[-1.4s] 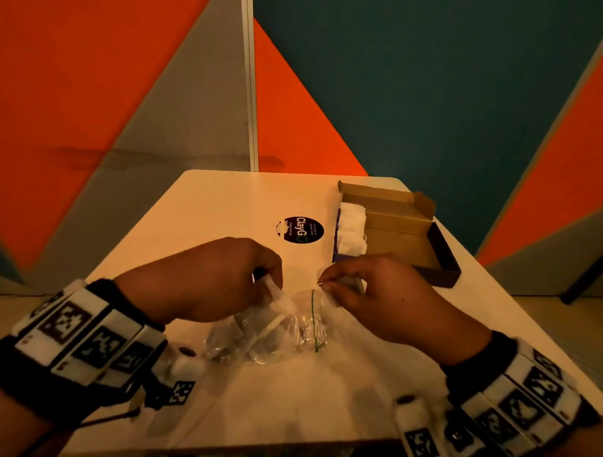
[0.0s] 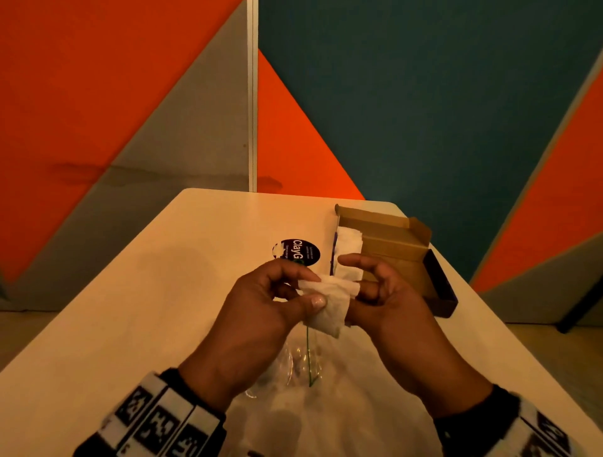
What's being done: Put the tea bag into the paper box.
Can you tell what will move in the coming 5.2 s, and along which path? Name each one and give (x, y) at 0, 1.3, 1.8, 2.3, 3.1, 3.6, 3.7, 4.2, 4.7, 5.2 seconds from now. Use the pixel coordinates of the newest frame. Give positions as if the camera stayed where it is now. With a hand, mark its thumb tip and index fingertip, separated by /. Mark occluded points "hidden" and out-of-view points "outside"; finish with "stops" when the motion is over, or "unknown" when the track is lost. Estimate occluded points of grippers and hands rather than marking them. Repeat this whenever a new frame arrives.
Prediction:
white tea bag: (329, 304) (358, 237) (347, 269) stops
white tea bag: hidden hidden hidden hidden hidden hidden hidden hidden (310, 338) (341, 321)
clear plastic zip bag: (287, 366) (271, 353) (275, 343) (275, 342) (266, 360) (262, 362) (262, 362) (255, 360) (263, 361) (267, 359)
left hand: (320, 300)/(319, 281) (244, 362)/(246, 333) (241, 328)/(244, 323) (241, 332)/(249, 316) (226, 365)/(246, 330) (226, 365)/(244, 329) (227, 364)/(245, 329) (227, 365)/(245, 332) (228, 364)/(246, 332) (241, 368)/(253, 333)
right hand: (331, 301)/(337, 258) (358, 244)/(363, 235) (351, 283)/(357, 268) (352, 284)/(356, 278) (314, 362)/(304, 340) (305, 350)/(289, 357) (304, 352)/(289, 352) (275, 354)/(271, 352) (314, 334)/(310, 329) (356, 311)/(353, 311)

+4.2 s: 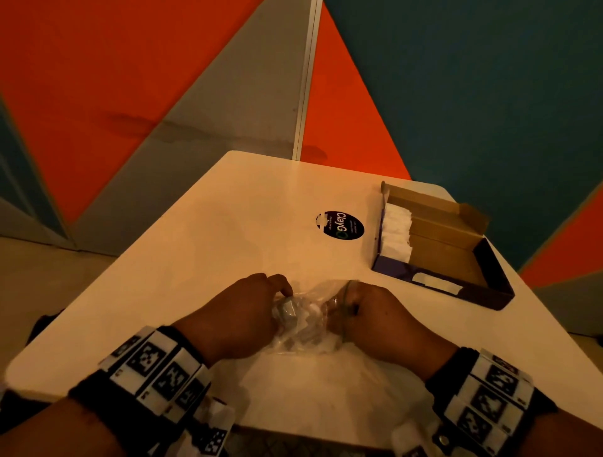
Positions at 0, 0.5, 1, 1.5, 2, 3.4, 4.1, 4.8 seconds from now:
white tea bag: hidden (362, 307) (397, 295) (392, 288) (348, 263) (346, 290) (382, 270) (383, 266)
clear plastic zip bag: (311, 318) (321, 321) (331, 317) (353, 314) stops
left hand: (277, 321)/(295, 292) (278, 320)/(297, 292) (294, 325)/(305, 294) (380, 310)/(388, 285) (342, 257)/(347, 254) (343, 273)/(353, 277) (355, 253)/(366, 250) (370, 256)/(379, 251)
right hand: (324, 318)/(320, 315) (368, 304)/(365, 299) (415, 287)/(412, 287) (409, 280)/(395, 278) (402, 276)/(398, 266) (384, 265)/(368, 252) (379, 271)/(366, 269) (415, 255)/(393, 235)

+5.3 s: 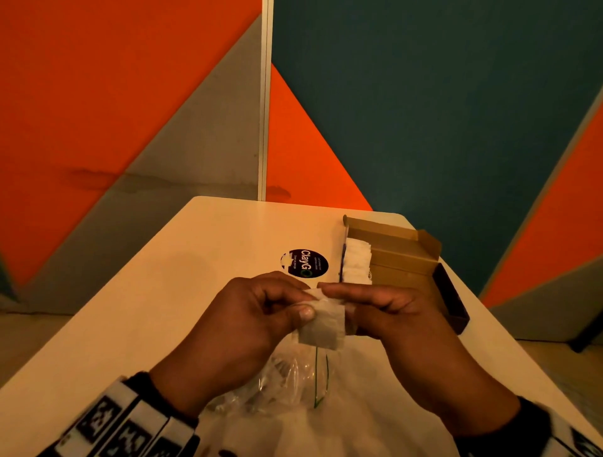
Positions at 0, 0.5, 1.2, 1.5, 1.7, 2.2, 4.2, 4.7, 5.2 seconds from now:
white tea bag: (321, 321) (316, 320) (307, 329) (265, 321) (237, 348) (293, 286) hidden hidden hidden
left hand: (309, 314)/(320, 310) (303, 305)/(312, 309) (314, 318)/(315, 321) (269, 299)/(276, 308) (250, 325)/(259, 328) (282, 270)/(288, 264) unknown
right hand: (344, 302)/(325, 295) (343, 310)/(324, 309) (314, 333)/(310, 329) (339, 322)/(335, 319) (342, 310)/(338, 305) (337, 270)/(332, 273) unknown

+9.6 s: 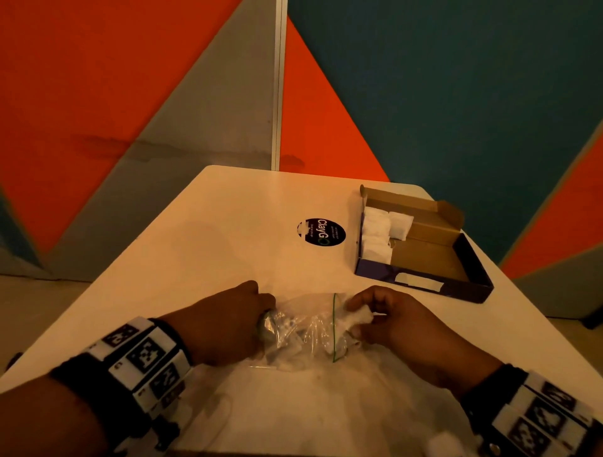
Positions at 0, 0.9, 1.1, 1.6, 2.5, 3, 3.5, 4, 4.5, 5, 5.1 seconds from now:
white tea bag: (354, 318) (365, 279) (351, 277) (319, 282) (340, 284) (313, 271) (338, 236) (344, 254) (342, 253) (340, 251) (340, 256)
left hand: (266, 351)/(271, 324) (361, 312)/(353, 268) (334, 297)/(337, 280) (320, 304)/(328, 262) (347, 298)/(342, 280) (319, 288)/(318, 272) (331, 254)/(330, 243) (347, 270)/(345, 258) (343, 271)/(348, 250) (345, 268)/(344, 250) (346, 277)/(341, 260)
right hand: (349, 331)/(343, 307) (376, 300)/(377, 269) (375, 274)/(369, 263) (362, 277)/(373, 244) (357, 283)/(349, 252) (393, 272)/(382, 252) (376, 260)/(379, 251) (362, 246)/(343, 227) (364, 252)/(349, 230) (358, 254)/(345, 242) (359, 248)/(346, 243)

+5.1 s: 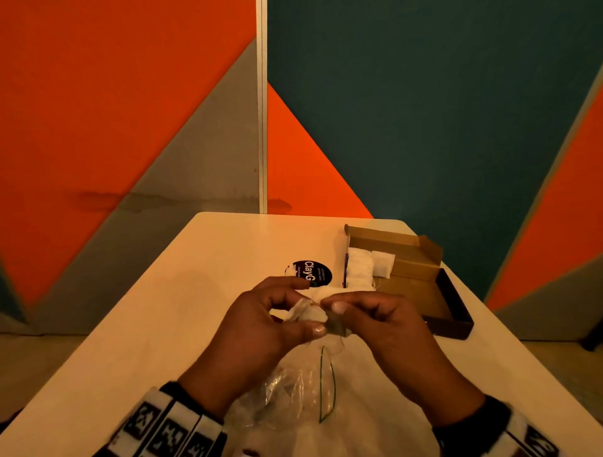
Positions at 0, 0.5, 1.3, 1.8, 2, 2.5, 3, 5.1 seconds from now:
white tea bag: (316, 312) (309, 321) (311, 314) (306, 348) (303, 346) (278, 303) (283, 265) hidden
left hand: (323, 331)/(317, 315) (318, 333)/(307, 310) (307, 307)/(305, 301) (317, 334)/(319, 317) (309, 328)/(313, 323) (279, 292)/(282, 288) (279, 258)/(278, 248) unknown
right hand: (331, 304)/(319, 300) (322, 323)/(318, 328) (318, 322)/(313, 326) (314, 335)/(304, 332) (321, 336)/(315, 336) (352, 303)/(346, 307) (354, 289)/(340, 272) unknown

